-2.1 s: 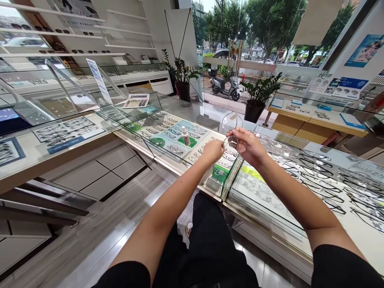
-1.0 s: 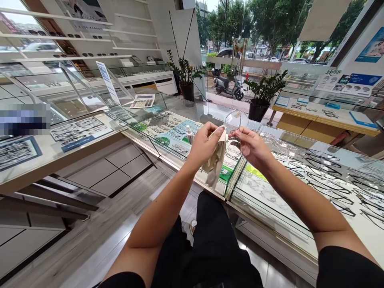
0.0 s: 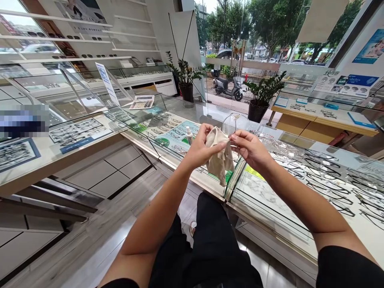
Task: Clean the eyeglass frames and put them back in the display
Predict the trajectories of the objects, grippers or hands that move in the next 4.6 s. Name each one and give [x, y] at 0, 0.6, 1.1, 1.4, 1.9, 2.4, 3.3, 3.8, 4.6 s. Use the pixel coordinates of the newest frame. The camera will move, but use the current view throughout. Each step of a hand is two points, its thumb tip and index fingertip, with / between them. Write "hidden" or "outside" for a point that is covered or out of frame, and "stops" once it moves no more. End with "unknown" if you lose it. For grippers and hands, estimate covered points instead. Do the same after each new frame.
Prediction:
clear round-rimmed eyeglasses: [232, 131] [241, 131] [231, 135] [233, 134] [244, 122] [234, 128] [232, 129] [223, 125] [225, 128]
beige cleaning cloth: [219, 154] [219, 149] [211, 152] [217, 153] [235, 152] [231, 163] [229, 162] [218, 156] [216, 154]
left hand: [227, 144]/[215, 134] [207, 133]/[214, 141] [212, 123]/[209, 136] [215, 136]/[213, 146] [230, 143]/[229, 143] [232, 147]/[229, 148] [233, 153]/[231, 148] [223, 144]/[220, 141] [224, 145]/[220, 145]
right hand: [230, 136]/[233, 140] [233, 133]/[236, 138] [230, 134]/[231, 138] [233, 133]/[235, 138] [241, 127]/[242, 133] [237, 133]/[237, 137] [235, 133]/[235, 137] [225, 148]/[227, 148] [229, 143]/[231, 146]

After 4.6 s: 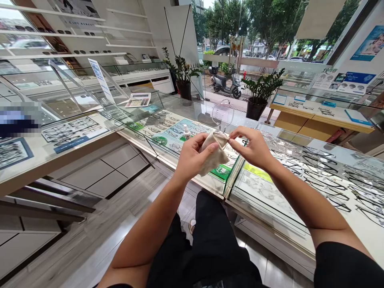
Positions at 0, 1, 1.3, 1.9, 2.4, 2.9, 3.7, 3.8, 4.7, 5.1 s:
clear round-rimmed eyeglasses: [223, 126] [222, 129] [224, 129] [228, 131] [227, 129] [226, 130] [229, 129] [229, 129] [227, 130] [221, 138]
beige cleaning cloth: [214, 153] [217, 159] [220, 159] [222, 165] [225, 161] [228, 168] [232, 159] [232, 159] [225, 164] [207, 153]
left hand: [222, 144]/[218, 143] [223, 145]/[216, 148] [224, 148]/[216, 150] [233, 153]/[226, 149] [228, 150]/[227, 149] [235, 156]/[230, 152] [226, 139]/[227, 143] [225, 140]/[227, 148] [220, 140]/[222, 149] [207, 130]/[206, 146]
right hand: [227, 141]/[228, 144] [229, 143]/[229, 143] [237, 132]/[232, 133] [227, 140]/[225, 140] [228, 136]/[227, 137] [228, 137]/[228, 138] [228, 136]/[227, 140] [229, 137]/[229, 139] [228, 135]/[227, 138] [228, 140]/[228, 145]

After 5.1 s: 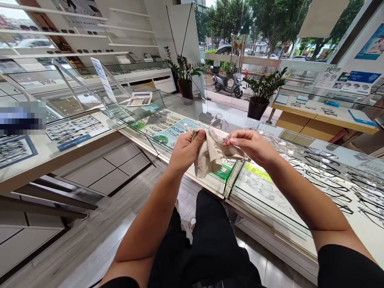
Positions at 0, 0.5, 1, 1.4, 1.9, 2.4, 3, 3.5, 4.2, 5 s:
clear round-rimmed eyeglasses: [221, 138] [217, 138] [217, 138] [217, 138] [220, 139] [218, 139] [220, 139] [219, 142] [219, 139] [227, 131]
beige cleaning cloth: [208, 153] [206, 149] [212, 151] [213, 150] [214, 150] [214, 152] [213, 148] [214, 154] [213, 149] [159, 141]
left hand: [208, 129]/[206, 145] [215, 131]/[212, 141] [220, 134]/[215, 141] [221, 143]/[218, 137] [213, 126]/[214, 141] [225, 137]/[217, 138] [222, 145]/[218, 136] [217, 126]/[209, 143] [211, 129]/[212, 139] [180, 131]/[178, 131]
right hand: [229, 140]/[228, 144] [224, 147]/[225, 150] [222, 147]/[222, 151] [224, 145]/[223, 149] [222, 149]/[220, 151] [222, 149]/[220, 154] [224, 145]/[222, 148] [219, 155]/[219, 154] [220, 147]/[223, 151] [217, 122]/[222, 130]

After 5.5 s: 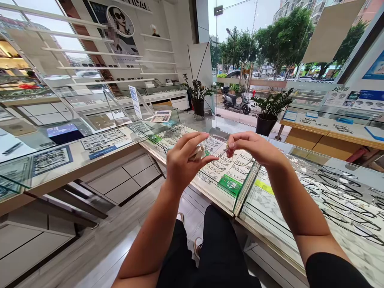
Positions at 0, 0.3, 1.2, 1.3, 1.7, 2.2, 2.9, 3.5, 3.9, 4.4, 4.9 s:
clear round-rimmed eyeglasses: [224, 147] [222, 146] [209, 121] [209, 121] [209, 122] [205, 125] [205, 125] [204, 124] [204, 125] [204, 123] [199, 123]
beige cleaning cloth: [199, 150] [192, 151] [175, 138] [175, 138] [175, 139] [171, 141] [174, 142] [174, 139] [173, 139] [178, 145] [173, 144]
left hand: [219, 158]/[210, 136] [213, 154]/[202, 134] [201, 135]/[184, 119] [201, 134]/[184, 118] [203, 135]/[184, 120] [200, 137]/[181, 123] [202, 137]/[181, 123] [202, 136]/[181, 118] [201, 135]/[180, 119] [199, 135]/[180, 118] [195, 134]/[170, 119]
right hand: [227, 146]/[230, 152] [228, 138]/[228, 140] [228, 134]/[232, 118] [228, 134]/[232, 118] [229, 135]/[232, 121] [225, 137]/[228, 125] [224, 138]/[226, 125] [223, 138]/[223, 126] [223, 138]/[224, 126] [222, 136]/[226, 117] [222, 135]/[222, 117]

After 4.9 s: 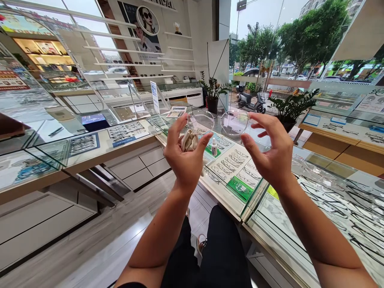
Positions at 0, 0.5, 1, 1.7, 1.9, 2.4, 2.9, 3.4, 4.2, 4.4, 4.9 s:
clear round-rimmed eyeglasses: [218, 122] [221, 125] [223, 127] [223, 130] [222, 127] [222, 142] [279, 143] [281, 156] hidden hidden hidden
beige cleaning cloth: [190, 142] [191, 144] [192, 146] [192, 151] [196, 156] [215, 195] [223, 182] stops
thin metal-rimmed eyeglasses: hidden hidden hidden hidden hidden hidden hidden hidden hidden [281, 158] [257, 161]
left hand: [212, 134]/[188, 116] [213, 137]/[191, 119] [215, 138]/[194, 120] [219, 141]/[193, 126] [213, 137]/[193, 126] [221, 142]/[230, 157] [238, 158]/[235, 162] [232, 160]/[232, 163] [233, 166]/[228, 168] [233, 167]/[229, 169] [234, 163]/[232, 166]
right hand: [242, 137]/[244, 116] [253, 125]/[248, 123] [253, 125]/[252, 126] [250, 126]/[249, 131] [251, 127]/[243, 128] [228, 153]/[227, 150] [275, 149]/[279, 150] [284, 164]/[286, 165] [290, 159]/[289, 159] [291, 158]/[289, 159] [258, 159]/[254, 159]

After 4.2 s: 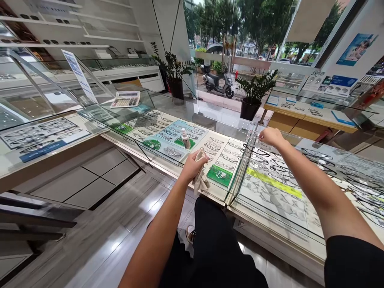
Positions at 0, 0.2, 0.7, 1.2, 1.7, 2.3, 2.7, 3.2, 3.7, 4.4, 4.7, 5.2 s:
beige cleaning cloth: [200, 174] [199, 175] [199, 179] [204, 173] [202, 173] [203, 174] [204, 174] [205, 173] [208, 174] [214, 176] [214, 169] [214, 169]
thin metal-rimmed eyeglasses: hidden [254, 139] [233, 147] [220, 157] [218, 158] [218, 159] [221, 159] [225, 157] [232, 142] [251, 125] [251, 126] [244, 133]
left hand: [210, 156]/[205, 160] [210, 157]/[206, 160] [211, 154]/[209, 157] [218, 152]/[216, 154] [219, 157]/[215, 157] [219, 158]/[215, 158] [218, 155]/[215, 155] [209, 147]/[208, 147] [225, 160]/[229, 151] [217, 147]/[207, 132] [217, 148]/[209, 130] [195, 138]/[189, 135]
right hand: [261, 139]/[260, 139] [262, 138]/[260, 139] [234, 145]/[230, 145] [224, 159]/[218, 155] [223, 161]/[217, 157] [220, 157]/[220, 157] [223, 156]/[223, 157] [230, 155]/[231, 159] [239, 144]/[239, 146] [251, 132]/[250, 132] [252, 132]/[250, 133] [247, 137]/[246, 137]

